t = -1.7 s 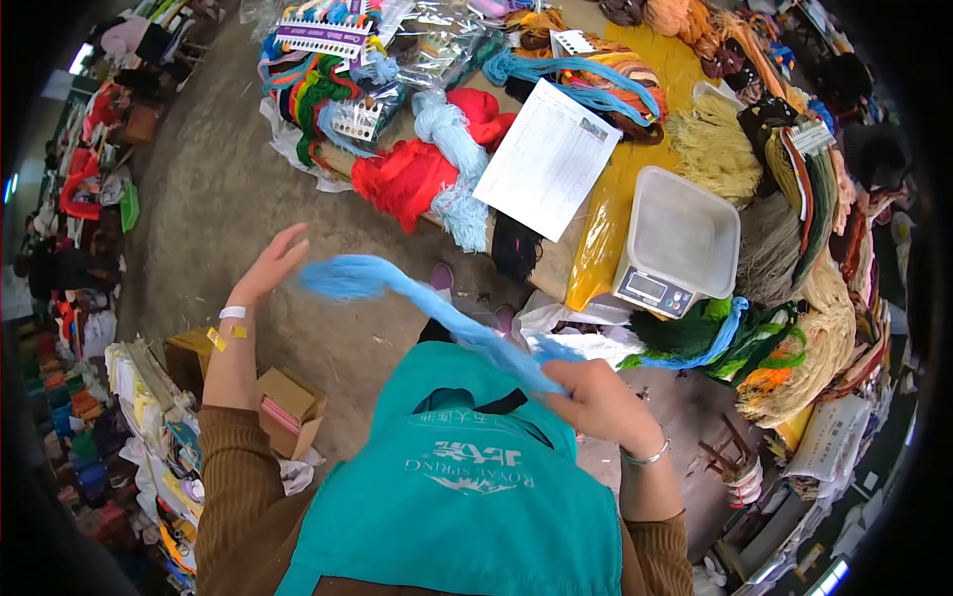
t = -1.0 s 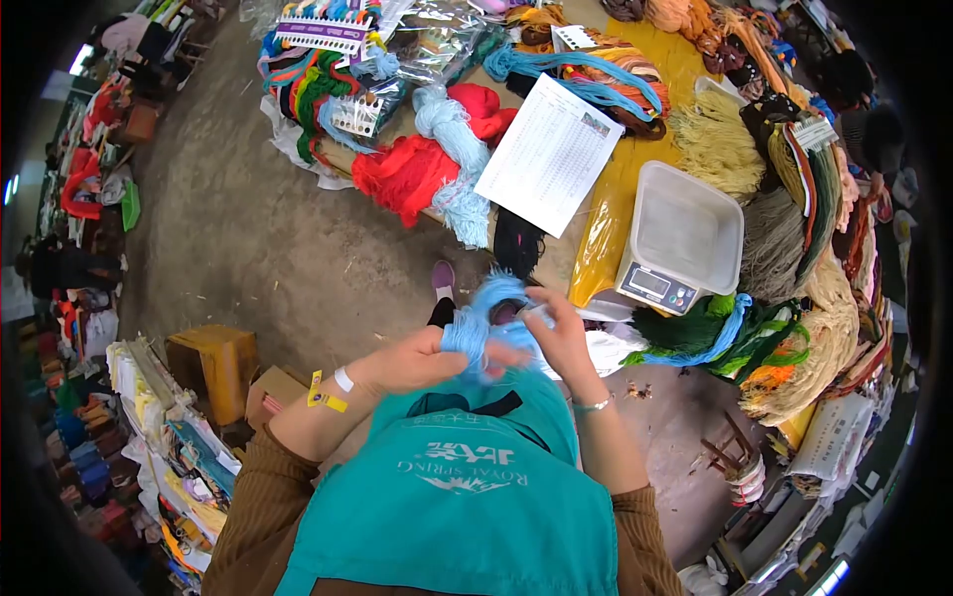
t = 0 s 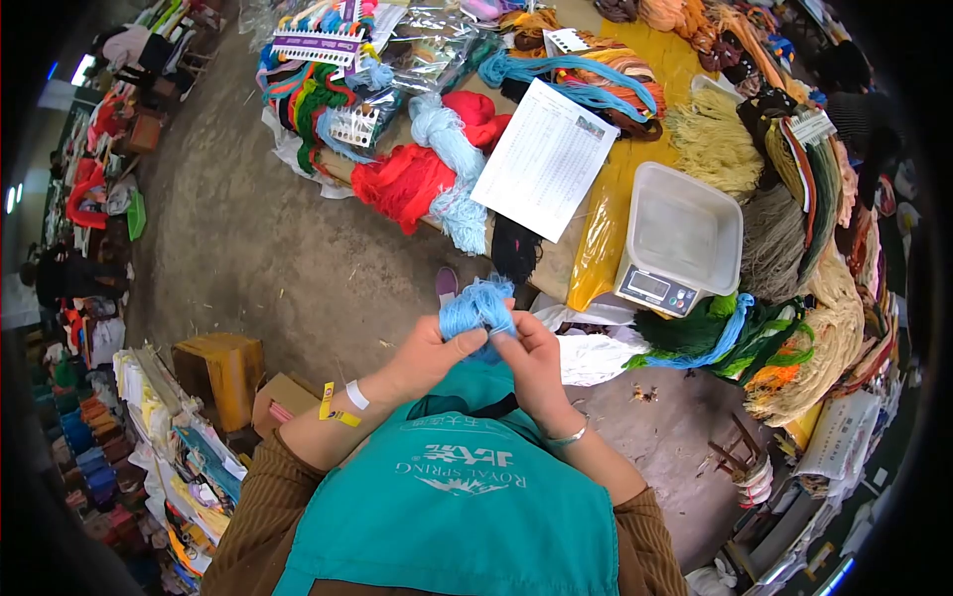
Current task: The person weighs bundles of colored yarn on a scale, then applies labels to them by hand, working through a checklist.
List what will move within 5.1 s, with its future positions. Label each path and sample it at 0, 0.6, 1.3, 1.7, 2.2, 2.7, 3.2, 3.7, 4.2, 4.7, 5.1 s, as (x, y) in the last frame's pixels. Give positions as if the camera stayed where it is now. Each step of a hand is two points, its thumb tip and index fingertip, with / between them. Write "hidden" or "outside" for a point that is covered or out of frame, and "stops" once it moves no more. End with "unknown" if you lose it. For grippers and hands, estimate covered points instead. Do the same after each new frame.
light blue yarn bundle: (476, 308) (497, 315) (493, 330) (501, 327) (502, 316) (492, 309) (504, 320) (523, 306) (489, 310) (473, 313) (390, 340)
left hand: (484, 332)/(502, 315) (421, 284)/(416, 316) (278, 227)/(284, 247) (273, 220)/(283, 239) (302, 244)/(295, 247) (293, 221)/(287, 247) (276, 199)/(279, 215) (280, 184)/(272, 206) (229, 202)/(233, 212) (180, 234)/(191, 238) (141, 341)/(153, 340)
right hand: (500, 338)/(494, 322) (602, 330)/(597, 344) (723, 420)/(717, 422) (738, 427)/(731, 424) (723, 408)/(720, 416) (726, 422)/(723, 423) (734, 439)/(732, 430) (753, 411)/(742, 414) (720, 403)/(718, 405) (728, 374)/(718, 373) (653, 352)/(641, 360)

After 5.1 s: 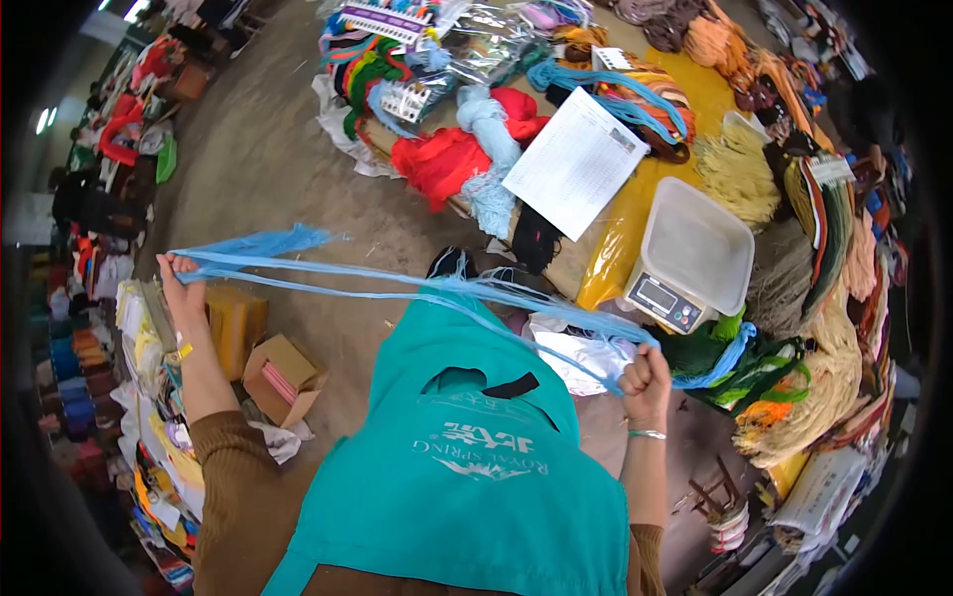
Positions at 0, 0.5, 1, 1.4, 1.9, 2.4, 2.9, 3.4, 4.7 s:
light blue yarn bundle: (410, 283) (435, 301) (426, 299) (455, 279) (456, 278) (473, 297) (444, 299) (277, 171) (380, 249)
light blue yarn bundle: hidden hidden hidden hidden hidden hidden hidden (619, 508) (711, 244)
left hand: (159, 253)/(171, 255) (383, 301)/(390, 291) (411, 276)/(411, 278) (413, 282)/(428, 234) (428, 264)/(432, 255) (350, 170)/(355, 173) (263, 117)/(261, 124) (243, 123)/(239, 134) (340, 229)/(329, 251)
right hand: (655, 348)/(642, 353) (459, 307)/(461, 297) (441, 330)/(442, 331) (498, 301)/(499, 304) (542, 325)/(531, 326) (711, 458)/(722, 428) (710, 517)/(714, 505) (663, 544)/(664, 545) (769, 252)/(772, 256)

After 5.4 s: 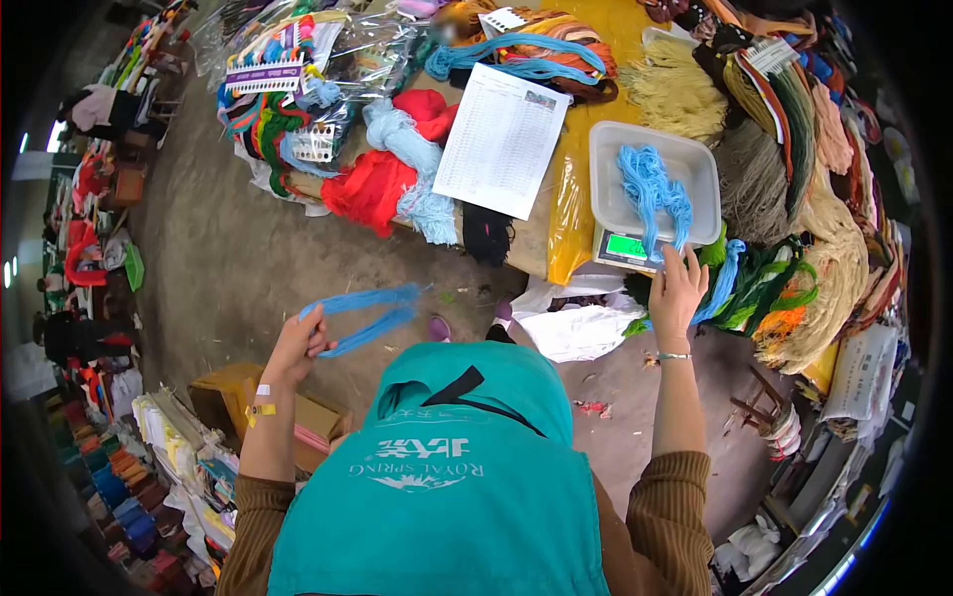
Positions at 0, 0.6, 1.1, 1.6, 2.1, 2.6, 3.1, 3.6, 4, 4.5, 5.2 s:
light blue yarn bundle: (362, 313) (381, 298) (399, 294) (389, 293) (377, 306) (367, 309) (357, 309) (360, 317) (350, 328) (323, 343) (373, 347)
light blue yarn bundle: (652, 191) (653, 194) (653, 194) (653, 194) (648, 190) (647, 193) (646, 195) (644, 191) (651, 240) (451, 432) (417, 364)
left hand: (321, 308)/(320, 329) (324, 292)/(337, 308) (340, 280)/(355, 290) (350, 285)/(362, 297) (348, 290)/(358, 303) (325, 298)/(333, 309) (305, 300)/(314, 307) (307, 308)/(315, 315) (312, 316)/(324, 327) (328, 333)/(368, 331) (381, 340)/(424, 339)
right hand: (665, 272)/(669, 250) (681, 284)/(691, 264) (678, 281)/(689, 258) (659, 263)/(663, 245) (675, 253)/(678, 240) (662, 271)/(665, 259) (667, 286)/(677, 261) (654, 260)/(658, 249) (751, 284)/(749, 285) (609, 477)/(598, 484) (406, 358)/(413, 358)

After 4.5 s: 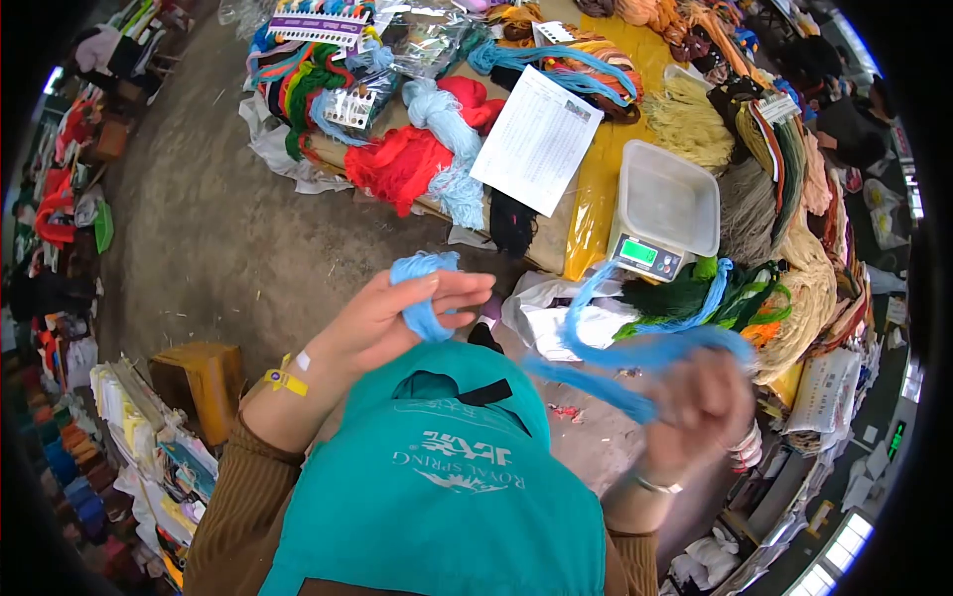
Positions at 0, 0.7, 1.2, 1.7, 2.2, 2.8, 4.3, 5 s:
light blue yarn bundle: (421, 291) (465, 303) (463, 285) (396, 253) (235, 206) (366, 272) hidden (461, 255)
light blue yarn bundle: (633, 355) (526, 318) (525, 315) (550, 341) (645, 405) (479, 313) hidden hidden
left hand: (435, 278)/(475, 281) (485, 294)/(518, 299) (482, 305)/(505, 283) (330, 202)/(325, 215) (163, 174)/(172, 168) (395, 225)/(443, 245) (496, 320)/(501, 316) (515, 324)/(518, 317)
right hand: (733, 385)/(721, 396) (497, 317)/(503, 318) (505, 314)/(510, 313) (620, 367)/(615, 368) (692, 438)/(689, 442) (495, 329)/(513, 324) (425, 283)/(418, 274) (482, 281)/(481, 283)

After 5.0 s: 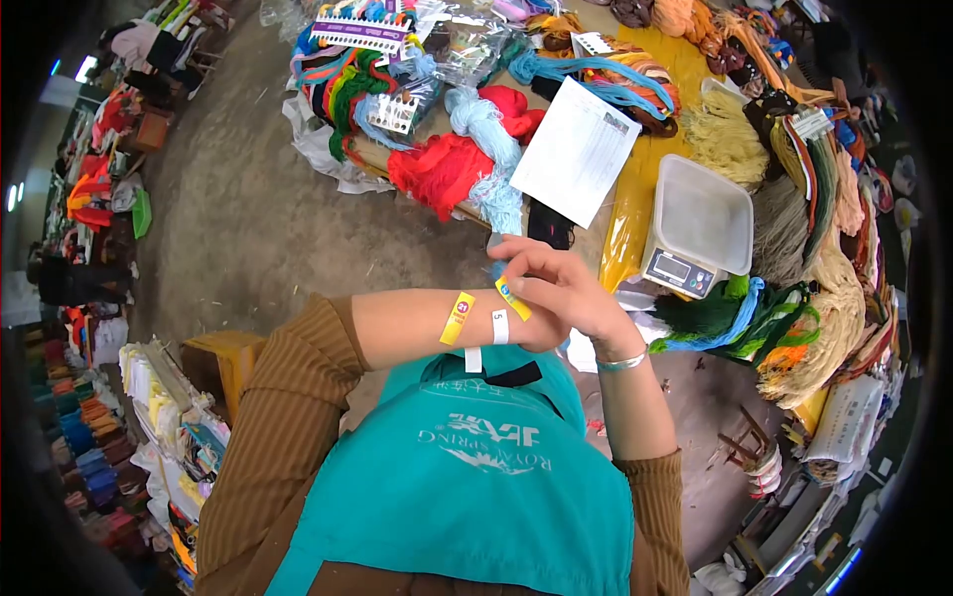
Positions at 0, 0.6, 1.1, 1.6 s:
light blue yarn bundle: (497, 262) (547, 291) (545, 271) (510, 261)
small yellow sticker label: (512, 299) (611, 297) (571, 291) (560, 274)
left hand: (546, 332)/(550, 326) (567, 300)/(569, 318) (564, 297)/(560, 303) (552, 287)/(549, 268)
right hand: (516, 289)/(514, 290) (621, 292)/(624, 289) (572, 302)/(576, 275) (573, 275)/(567, 248)

